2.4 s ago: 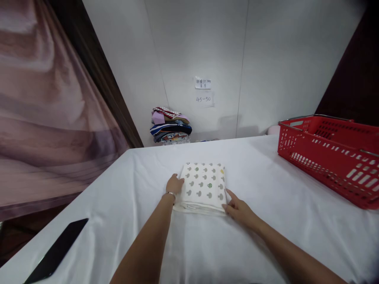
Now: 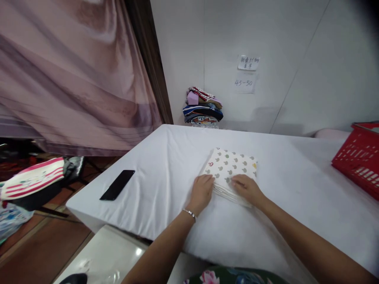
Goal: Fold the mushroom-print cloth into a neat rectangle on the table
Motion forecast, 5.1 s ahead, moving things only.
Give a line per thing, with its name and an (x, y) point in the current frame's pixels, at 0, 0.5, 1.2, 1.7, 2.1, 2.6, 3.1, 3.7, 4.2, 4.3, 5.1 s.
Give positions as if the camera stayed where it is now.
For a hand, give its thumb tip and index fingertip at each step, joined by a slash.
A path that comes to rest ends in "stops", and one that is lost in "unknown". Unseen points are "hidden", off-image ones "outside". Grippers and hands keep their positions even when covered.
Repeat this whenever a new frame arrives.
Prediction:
left hand: (213, 185)/(218, 180) (211, 182)/(216, 183) (212, 183)/(215, 184) (211, 181)/(213, 182) (217, 187)/(219, 189) (221, 186)/(220, 190) (217, 188)/(221, 191) (220, 184)/(220, 188) (218, 190)/(221, 189) (215, 189)/(220, 186) (205, 184)/(212, 182)
right hand: (234, 182)/(229, 181) (232, 187)/(228, 190) (232, 189)/(229, 192) (231, 190)/(229, 192) (232, 188)/(230, 192) (231, 188)/(229, 191) (229, 193)/(227, 191) (231, 190)/(228, 189) (239, 194)/(228, 187) (239, 195)/(228, 188) (241, 203)/(230, 195)

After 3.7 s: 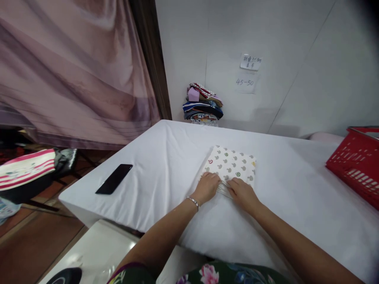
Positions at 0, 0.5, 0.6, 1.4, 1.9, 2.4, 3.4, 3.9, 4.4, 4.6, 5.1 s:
left hand: (220, 181)/(220, 185) (218, 186)/(221, 185) (214, 186)/(219, 183) (205, 181)/(212, 179) (210, 178)/(210, 182) (207, 178)/(209, 181) (203, 179)/(209, 182) (219, 185)/(222, 179) (220, 194)/(224, 182) (220, 185)/(223, 183) (211, 174)/(205, 165)
right hand: (230, 188)/(227, 186) (238, 191)/(227, 185) (238, 192)/(227, 185) (240, 200)/(229, 192) (235, 192)/(229, 191) (234, 190)/(231, 191) (235, 193)/(229, 192) (234, 196)/(226, 191) (234, 199)/(228, 188) (230, 204)/(226, 188) (242, 196)/(239, 185)

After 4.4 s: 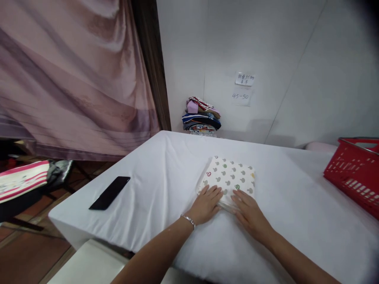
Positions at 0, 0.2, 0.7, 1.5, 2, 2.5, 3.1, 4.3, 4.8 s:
white mushroom-print cloth: (228, 181) (229, 182) (229, 183) (240, 190) (238, 192) (248, 185) (248, 181) stops
left hand: (221, 208)/(225, 195) (221, 198)/(223, 196) (211, 186)/(204, 177) (227, 210)/(218, 196) (216, 173)/(207, 165) (220, 173)/(215, 169) (217, 173)/(217, 166) (216, 175)/(216, 175) (216, 173)/(216, 173)
right hand: (235, 214)/(229, 201) (231, 219)/(227, 201) (244, 210)/(240, 198) (239, 225)/(234, 203) (254, 185)/(257, 177) (256, 174)/(260, 164) (239, 181)/(237, 171) (236, 184)/(234, 176) (222, 169)/(221, 164)

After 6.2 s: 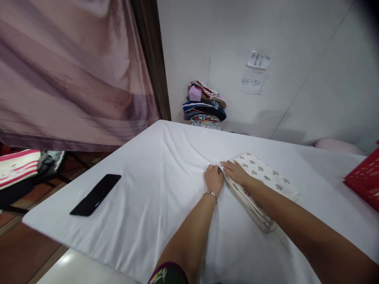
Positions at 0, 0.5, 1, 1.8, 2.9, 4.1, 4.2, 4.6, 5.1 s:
left hand: (219, 172)/(220, 171) (220, 171)/(222, 170) (216, 173)/(220, 172) (216, 173)/(218, 165) (215, 172)/(219, 168) (222, 197)/(227, 192) (222, 197)/(227, 193) (227, 195)/(231, 187) (227, 190)/(229, 188)
right hand: (224, 169)/(219, 164) (249, 152)/(250, 155) (248, 153)/(249, 158) (240, 161)/(238, 156) (232, 196)/(226, 179) (243, 197)/(237, 185) (243, 194)/(238, 185) (245, 189)/(239, 180) (243, 193)/(238, 184)

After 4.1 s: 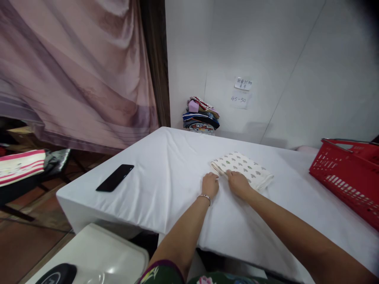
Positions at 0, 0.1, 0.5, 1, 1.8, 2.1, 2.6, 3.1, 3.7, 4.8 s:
left hand: (216, 181)/(220, 178) (216, 181)/(220, 179) (220, 179)/(224, 174) (220, 176)/(222, 175) (220, 177)/(223, 177) (222, 177)/(225, 175) (226, 174)/(227, 175) (226, 177)/(225, 178) (230, 182)/(232, 182) (213, 167)/(214, 159)
right hand: (232, 179)/(228, 172) (232, 177)/(228, 172) (234, 174)/(229, 169) (232, 176)/(229, 172) (236, 174)/(230, 169) (236, 174)/(230, 170) (235, 173)/(229, 171) (236, 174)/(229, 172) (235, 175)/(228, 173) (235, 190)/(232, 177)

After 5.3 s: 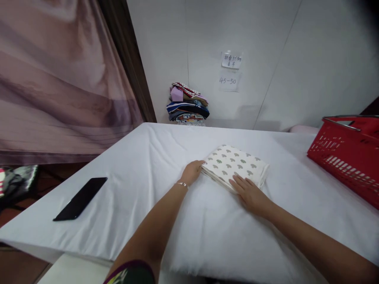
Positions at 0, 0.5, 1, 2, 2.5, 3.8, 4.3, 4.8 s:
white mushroom-print cloth: (235, 168) (236, 173) (233, 173) (235, 174) (234, 174) (225, 178) (221, 186) (222, 189)
left hand: (201, 169)/(206, 165) (218, 182)/(220, 172) (220, 181)/(219, 170) (219, 180)/(219, 170) (214, 167)/(212, 162) (208, 157)/(203, 157) (204, 162)/(197, 155) (207, 161)/(204, 155)
right hand: (241, 194)/(230, 182) (247, 201)/(235, 189) (237, 195)/(234, 177) (258, 174)/(260, 177) (260, 174)/(261, 178) (253, 167)/(252, 171) (240, 162)/(243, 165) (243, 160)/(244, 166)

